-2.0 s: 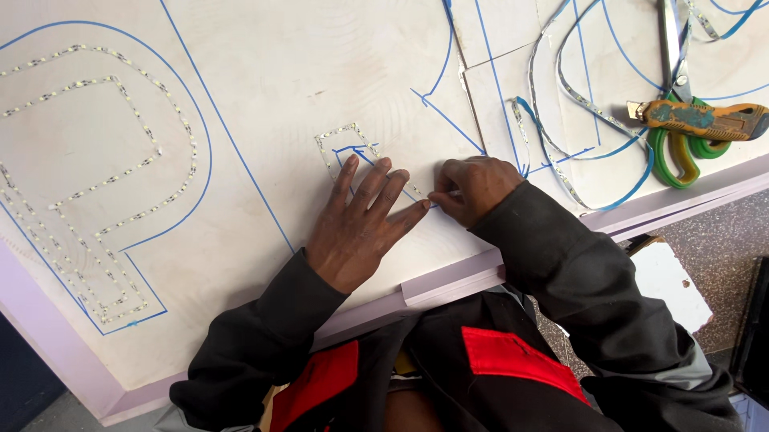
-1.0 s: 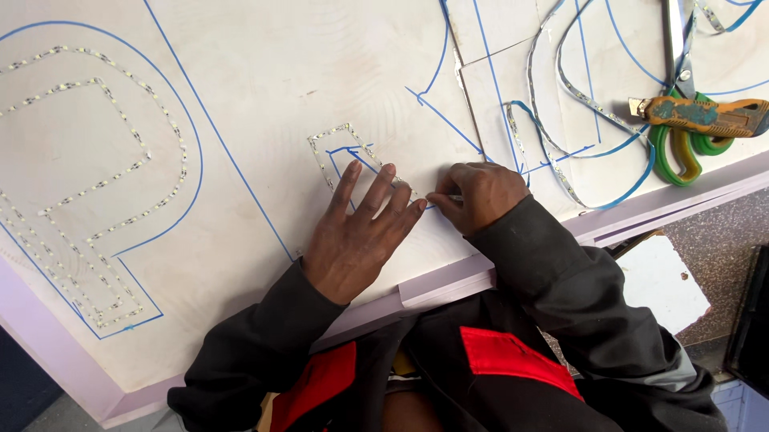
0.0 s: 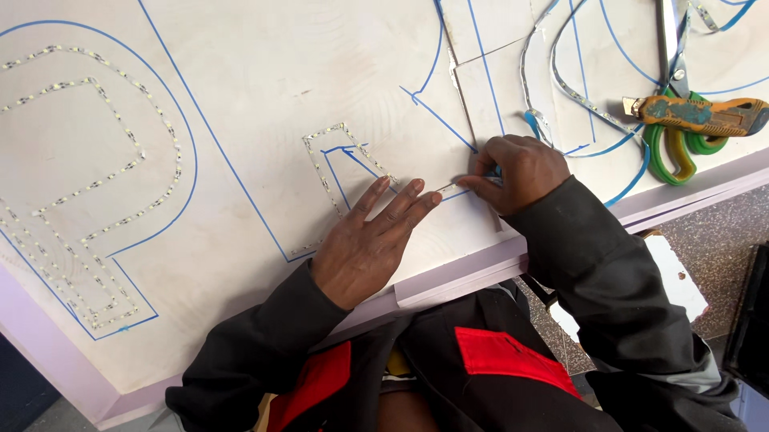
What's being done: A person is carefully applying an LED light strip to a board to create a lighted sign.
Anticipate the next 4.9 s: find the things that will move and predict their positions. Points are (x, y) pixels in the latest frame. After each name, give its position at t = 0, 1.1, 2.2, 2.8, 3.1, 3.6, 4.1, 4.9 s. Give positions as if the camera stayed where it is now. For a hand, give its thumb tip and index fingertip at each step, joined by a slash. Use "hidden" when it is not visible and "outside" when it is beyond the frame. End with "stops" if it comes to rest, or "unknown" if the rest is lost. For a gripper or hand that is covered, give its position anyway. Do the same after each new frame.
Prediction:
LED light strip with blue backing: (536, 130) (522, 166) (529, 172) (567, 158) (592, 144) (542, 165) (524, 167) (478, 170)
left hand: (397, 237)/(420, 210) (438, 210)/(454, 199) (440, 191)/(473, 177) (436, 193)/(473, 177) (437, 194)/(473, 176) (442, 196)/(484, 179) (434, 199)/(487, 177) (440, 198)/(478, 181)
right hand: (459, 174)/(481, 170) (487, 170)/(506, 168) (525, 170)/(533, 164) (574, 160)/(574, 155) (625, 144)/(628, 134) (524, 172)/(531, 134) (507, 172)/(510, 170) (481, 136)/(484, 146)

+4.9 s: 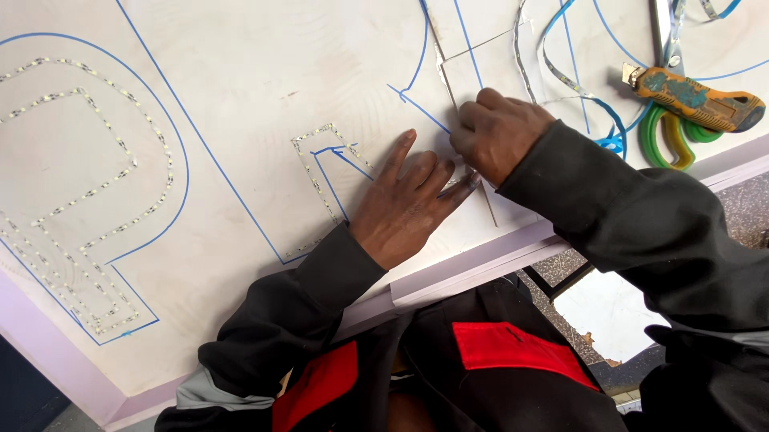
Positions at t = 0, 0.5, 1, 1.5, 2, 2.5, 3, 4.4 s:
LED light strip with blue backing: (471, 166) (507, 156) (528, 163) (514, 163) (545, 161) (562, 141) (511, 166) (494, 168)
orange utility knife: (696, 100) (696, 100) (696, 100) (696, 100) (696, 100) (709, 93) outside outside
left hand: (433, 195)/(471, 177) (428, 197)/(474, 175) (430, 193)/(484, 171) (435, 193)/(485, 168) (434, 190)/(482, 169) (440, 186)/(482, 169) (452, 209)/(488, 173) (446, 221)/(485, 176)
right hand: (474, 131)/(477, 141) (486, 160)/(493, 154) (508, 167)/(522, 169) (503, 161)/(506, 157) (561, 165)/(552, 122) (653, 110)/(656, 106) (508, 172)/(512, 152) (496, 164)/(506, 163)

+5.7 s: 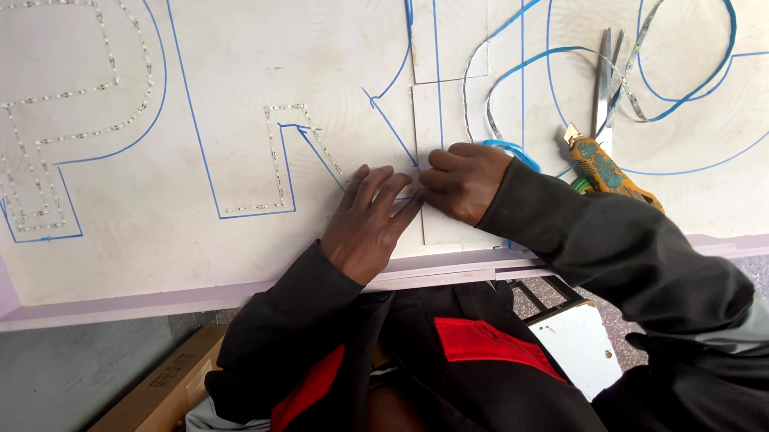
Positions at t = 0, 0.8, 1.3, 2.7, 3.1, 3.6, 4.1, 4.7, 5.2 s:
LED light strip with blue backing: (421, 192) (408, 193) (404, 197) (413, 195) (426, 189) (420, 180) (408, 174) (410, 164) (409, 157)
right hand: (431, 193)/(437, 195) (424, 185)/(428, 189) (425, 181)/(428, 185) (427, 186)/(435, 182) (423, 165)/(419, 153) (420, 169)/(417, 163) (414, 164)/(415, 158) (414, 163)/(412, 156) (410, 163)/(406, 157)

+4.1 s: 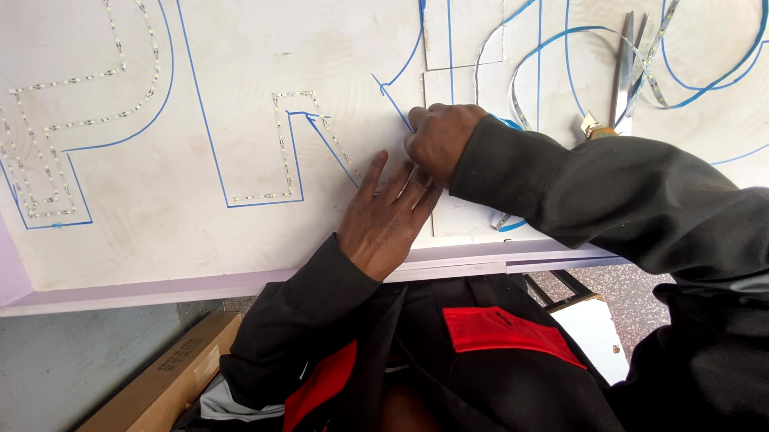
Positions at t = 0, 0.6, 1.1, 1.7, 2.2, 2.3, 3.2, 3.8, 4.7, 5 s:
LED light strip with blue backing: (421, 162) (424, 152) (423, 145) (415, 143) (419, 141) (420, 140) (415, 137) (413, 140) (416, 134) (412, 133)
left hand: (413, 210)/(440, 181) (415, 212)/(440, 183) (412, 218)/(439, 183) (410, 198)/(438, 178) (408, 206)/(440, 182) (389, 208)/(420, 171) (383, 209)/(426, 162) (406, 212)/(438, 181) (395, 207)/(437, 172) (395, 202)/(433, 171)
right hand: (428, 152)/(428, 145) (428, 151)/(425, 144) (423, 151)/(419, 145) (415, 150)/(413, 145) (419, 148)/(417, 139) (419, 150)/(416, 139) (415, 142)/(410, 138) stops

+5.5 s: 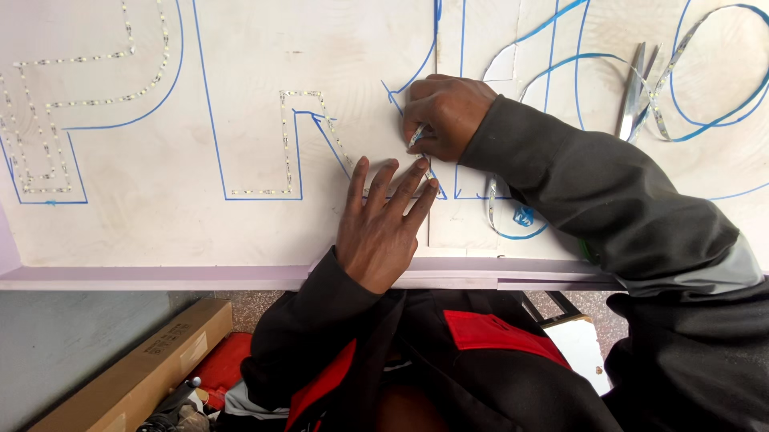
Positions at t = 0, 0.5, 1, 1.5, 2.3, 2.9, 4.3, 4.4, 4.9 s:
LED light strip with blue backing: (416, 139) (415, 138) (413, 132) (406, 122) (395, 115) (401, 108) (388, 83) (388, 80) (377, 36)
left hand: (396, 211)/(431, 184) (407, 223)/(431, 185) (396, 220)/(431, 183) (396, 220)/(431, 183) (388, 209)/(412, 165) (394, 220)/(415, 165) (398, 210)/(419, 159) (399, 210)/(418, 159) (391, 202)/(406, 150)
right hand: (416, 146)/(413, 139) (412, 146)/(408, 131) (413, 143)/(408, 134) (409, 133)/(402, 123) (397, 123)/(396, 113) (398, 118)/(398, 109) (383, 93)/(388, 81) (382, 90)/(389, 74) (374, 48)/(382, 32)

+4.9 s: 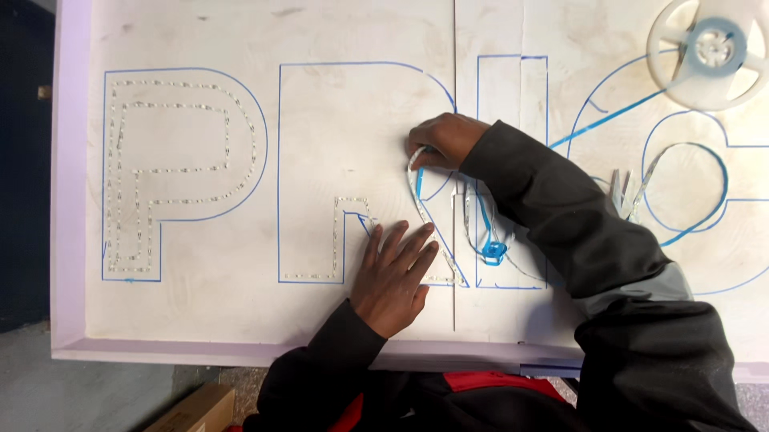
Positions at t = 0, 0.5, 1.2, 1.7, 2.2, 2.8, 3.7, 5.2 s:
LED light strip with blue backing: (413, 162) (417, 202) (416, 199) (416, 196) (416, 189) (412, 191) (405, 185) (416, 180)
left hand: (422, 288)/(435, 245) (418, 282)/(426, 239) (415, 280)/(426, 241) (416, 280)/(426, 240) (417, 274)/(423, 235) (416, 272)/(423, 229) (418, 272)/(423, 230) (417, 256)/(414, 210)
right hand: (409, 169)/(415, 157) (396, 212)/(374, 196) (423, 191)/(412, 185) (419, 214)/(416, 189) (424, 180)/(415, 174) (419, 184)/(417, 178) (406, 185)/(404, 176) (412, 182)/(413, 178)

